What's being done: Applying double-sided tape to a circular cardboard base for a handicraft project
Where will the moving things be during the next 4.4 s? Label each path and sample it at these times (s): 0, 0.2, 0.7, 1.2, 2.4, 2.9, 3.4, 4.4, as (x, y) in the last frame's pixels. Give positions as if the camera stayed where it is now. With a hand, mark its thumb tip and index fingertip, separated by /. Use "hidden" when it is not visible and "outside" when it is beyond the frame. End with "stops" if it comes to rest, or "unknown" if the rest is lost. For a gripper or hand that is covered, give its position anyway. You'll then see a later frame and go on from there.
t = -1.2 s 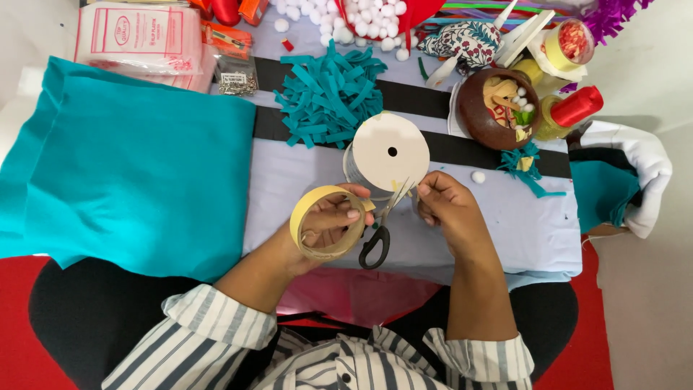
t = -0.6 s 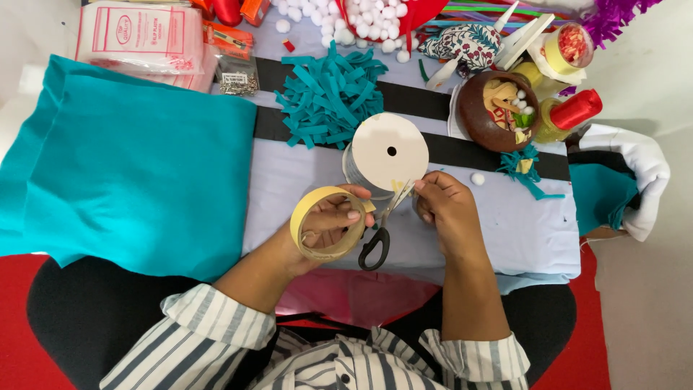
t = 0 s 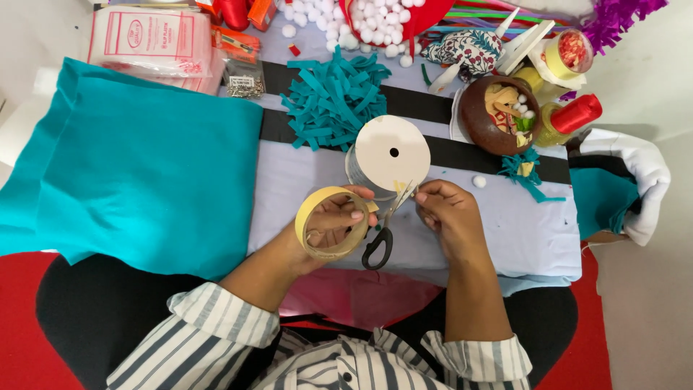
left hand: (362, 213)/(373, 190) (360, 210)/(371, 187) (357, 213)/(370, 182) (356, 213)/(370, 182) (362, 214)/(377, 182) (362, 214)/(377, 176) (362, 214)/(376, 177) (362, 222)/(372, 186)
right hand: (418, 194)/(418, 194) (427, 193)/(429, 194) (426, 194)/(423, 203) (420, 195)/(421, 205) (418, 197)/(417, 202) (426, 194)/(423, 202) (421, 199)/(418, 198) (411, 222)/(413, 234)

